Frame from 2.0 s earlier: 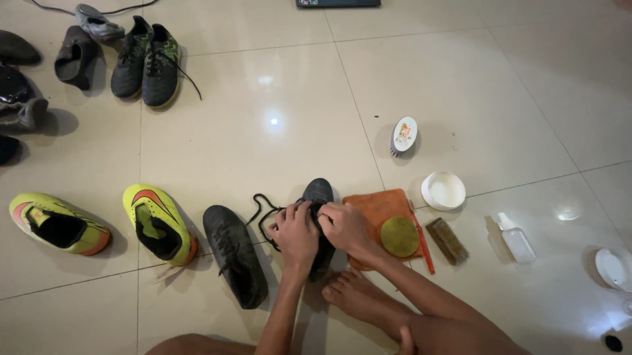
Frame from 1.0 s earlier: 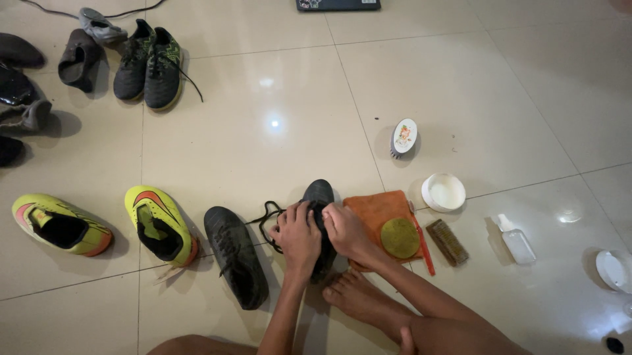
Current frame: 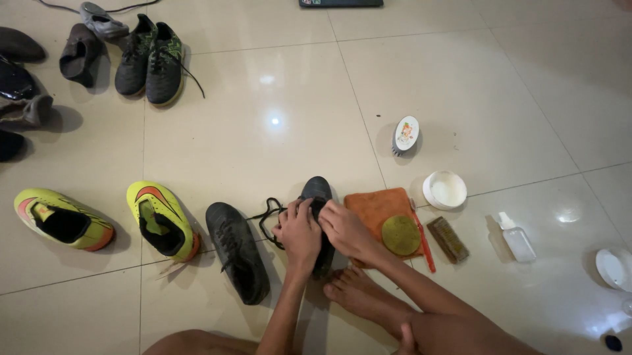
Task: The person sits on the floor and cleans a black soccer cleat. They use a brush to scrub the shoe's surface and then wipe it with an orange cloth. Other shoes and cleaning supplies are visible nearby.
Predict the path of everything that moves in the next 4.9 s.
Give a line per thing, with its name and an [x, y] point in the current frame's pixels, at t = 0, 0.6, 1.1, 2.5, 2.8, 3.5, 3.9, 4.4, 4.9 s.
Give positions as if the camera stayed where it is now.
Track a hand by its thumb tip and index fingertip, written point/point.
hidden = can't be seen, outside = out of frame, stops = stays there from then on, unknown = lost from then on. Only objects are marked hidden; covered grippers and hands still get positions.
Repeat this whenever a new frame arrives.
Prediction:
black shoelace: [271, 217] [271, 222] [270, 228] [272, 232] stops
right hand: [321, 219]/[321, 224] [326, 204]/[329, 218] [330, 195]/[333, 211] [317, 212]/[322, 212] [325, 213]/[331, 212] [324, 210]/[330, 215] [330, 219]/[325, 217] [326, 215]/[324, 209] [336, 216]/[338, 222]

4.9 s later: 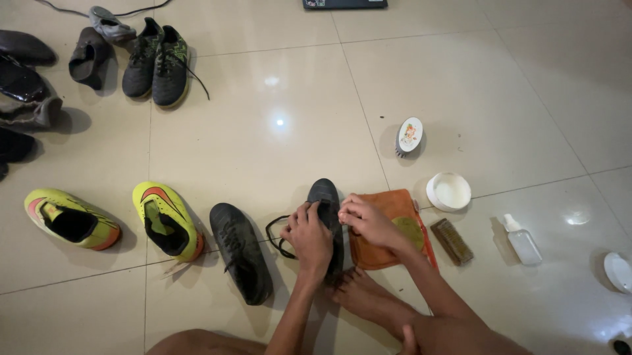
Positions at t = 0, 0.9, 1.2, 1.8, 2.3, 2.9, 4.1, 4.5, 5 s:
black shoelace: [276, 233] [283, 229] [281, 230] [284, 228] [282, 230] [346, 199] [331, 201] stops
left hand: [312, 219]/[317, 204] [319, 217]/[322, 206] [320, 215]/[321, 205] [325, 217]/[325, 206] [320, 219]/[322, 207] [315, 211]/[311, 199] stops
right hand: [341, 216]/[342, 222] [360, 189]/[366, 202] [345, 195]/[355, 204] [333, 211]/[334, 212] [344, 205]/[344, 208] [355, 170]/[367, 138] [328, 206]/[326, 201] [330, 207]/[328, 202] [331, 206]/[333, 202]

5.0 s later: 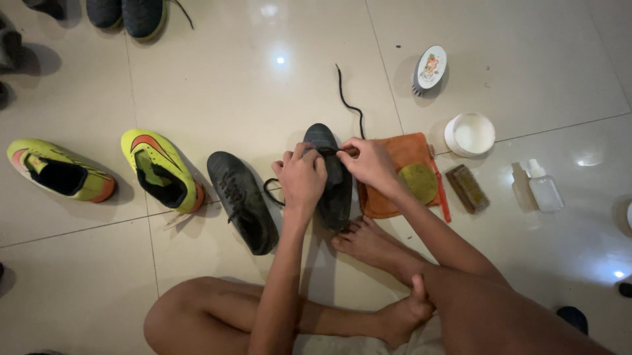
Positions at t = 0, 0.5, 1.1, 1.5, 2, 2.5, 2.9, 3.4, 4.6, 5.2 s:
left hand: [316, 159]/[319, 160] [316, 162]/[322, 154] [329, 165]/[328, 161] [336, 168]/[334, 164] [339, 163]/[338, 165] [338, 170]/[336, 165] [340, 177]/[338, 169] [325, 168]/[328, 166] [324, 170]/[330, 169] [334, 176]/[327, 169]
right hand: [339, 154]/[340, 149] [340, 153]/[341, 150] [341, 155]/[338, 148] [341, 157]/[340, 148] [345, 157]/[344, 150] [342, 157]/[341, 152] [341, 160]/[341, 154] [336, 159]/[336, 155] [331, 170]/[334, 157] [338, 168]/[334, 159]

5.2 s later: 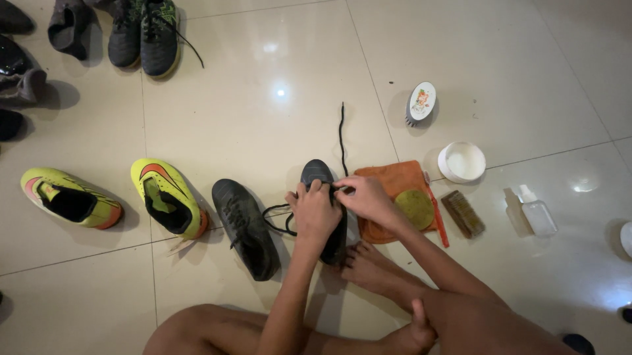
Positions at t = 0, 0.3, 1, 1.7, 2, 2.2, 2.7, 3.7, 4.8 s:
black shoelace: [335, 186] [335, 187] [333, 179] [322, 180] [316, 184] [317, 186] [320, 187] [322, 186] [327, 180]
left hand: [333, 201]/[327, 195] [334, 197]/[328, 193] [328, 194]/[332, 198] [323, 185]/[309, 198] [311, 183]/[300, 192] [306, 189]/[305, 185] [319, 193]/[313, 189] [322, 194]/[317, 190] [321, 187]/[321, 182]
right hand: [337, 193]/[333, 185] [335, 196]/[333, 186] [338, 181]/[330, 178] [327, 191]/[315, 176] [330, 190]/[317, 182] [331, 188]/[317, 180] [328, 190]/[321, 186] [326, 186]/[324, 182] [331, 191]/[326, 184]

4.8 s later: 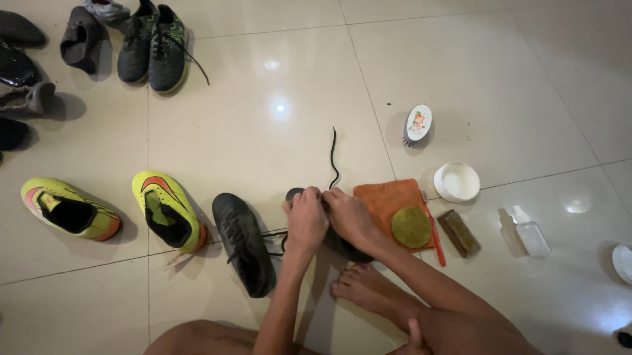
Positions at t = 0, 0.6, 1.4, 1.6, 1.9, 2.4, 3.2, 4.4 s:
black shoelace: [324, 197] [324, 197] [312, 203] [315, 204] [320, 203] [318, 204] [313, 204] [307, 207]
left hand: [318, 204]/[318, 199] [312, 203]/[309, 200] [306, 213]/[299, 210] [311, 206]/[293, 203] [316, 207]/[309, 206] [309, 210]/[310, 207] [308, 209]/[300, 209] [300, 206]/[301, 212]
right hand: [327, 208]/[322, 201] [335, 197]/[330, 193] [329, 202]/[328, 200] [327, 204]/[326, 200] [329, 208]/[327, 201] [328, 212]/[323, 203] [334, 206]/[330, 202] [336, 201]/[325, 192]

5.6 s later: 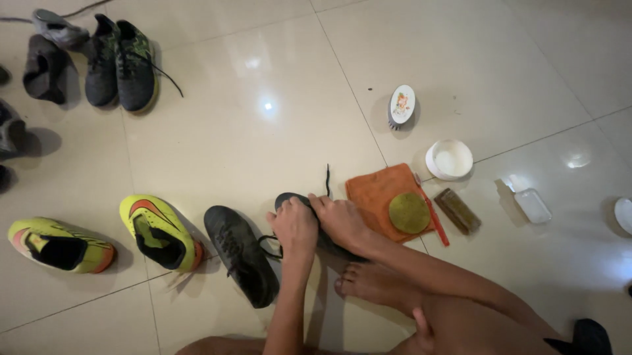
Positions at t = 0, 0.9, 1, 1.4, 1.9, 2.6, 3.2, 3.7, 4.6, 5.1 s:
black soccer cleat: [320, 229] [318, 237] [320, 238] [321, 234] [323, 231] [322, 230] [318, 233] [319, 230] [323, 218] [321, 215]
black shoelace: [308, 208] [303, 207] [306, 209] [311, 201] [309, 205] [309, 207] [304, 210] [303, 214] [295, 220] [269, 222]
left hand: [301, 209]/[299, 210] [290, 211]/[294, 206] [298, 212]/[297, 207] [309, 203]/[308, 212] [305, 204]/[306, 225] [315, 212]/[312, 208] [304, 210]/[302, 212] [293, 210]/[302, 222] [287, 209]/[278, 206] [325, 219]/[311, 197]
right hand: [324, 211]/[312, 202] [312, 217]/[315, 207] [315, 215]/[317, 206] [325, 218]/[318, 205] [317, 205]/[319, 202] [318, 205]/[320, 202] [320, 210]/[309, 202] [324, 207]/[310, 198] [336, 198]/[317, 181] [327, 197]/[318, 188]

